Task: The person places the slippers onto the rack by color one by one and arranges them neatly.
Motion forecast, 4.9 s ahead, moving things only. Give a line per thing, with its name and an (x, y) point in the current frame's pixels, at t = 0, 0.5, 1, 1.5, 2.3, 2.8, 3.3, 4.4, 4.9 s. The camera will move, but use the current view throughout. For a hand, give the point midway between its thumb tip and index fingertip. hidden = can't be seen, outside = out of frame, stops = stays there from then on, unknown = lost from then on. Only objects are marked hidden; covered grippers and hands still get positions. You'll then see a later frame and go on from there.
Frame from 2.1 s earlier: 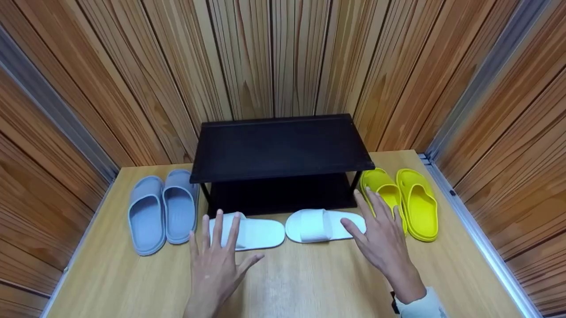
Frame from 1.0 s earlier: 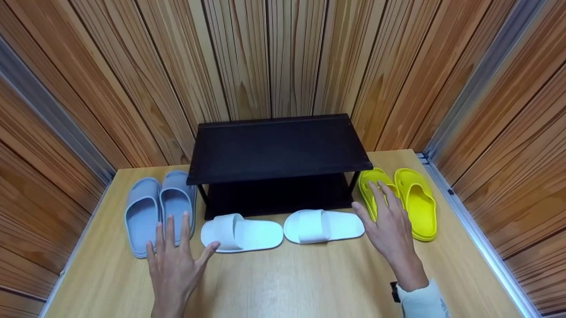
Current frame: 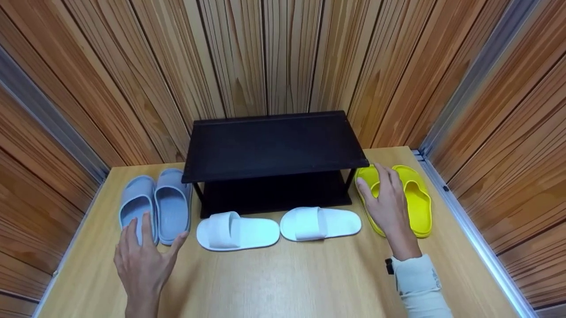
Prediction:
left hand: (170, 224) (155, 213) (143, 211) (138, 203) (131, 195) (136, 199) (138, 201) (145, 204) (137, 203)
right hand: (370, 172) (370, 161) stops

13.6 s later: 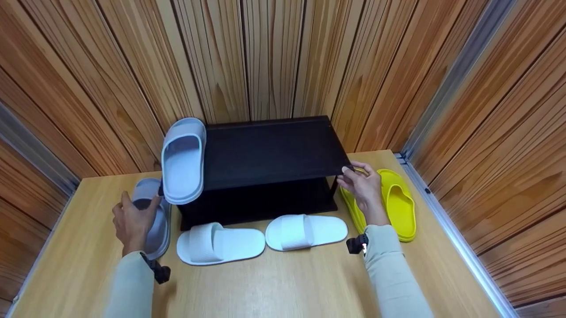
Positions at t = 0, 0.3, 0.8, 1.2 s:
left hand: (143, 195) (146, 197) (155, 198) (160, 200)

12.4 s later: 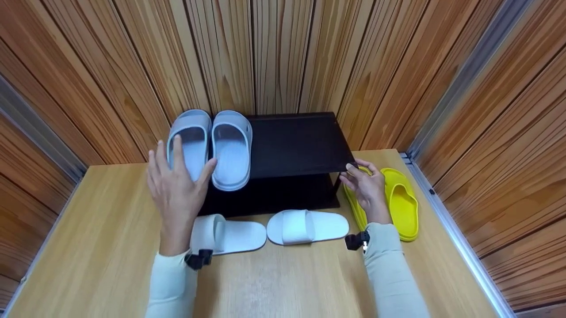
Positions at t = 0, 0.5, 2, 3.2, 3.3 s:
left hand: (200, 148) (181, 179) (205, 222) stops

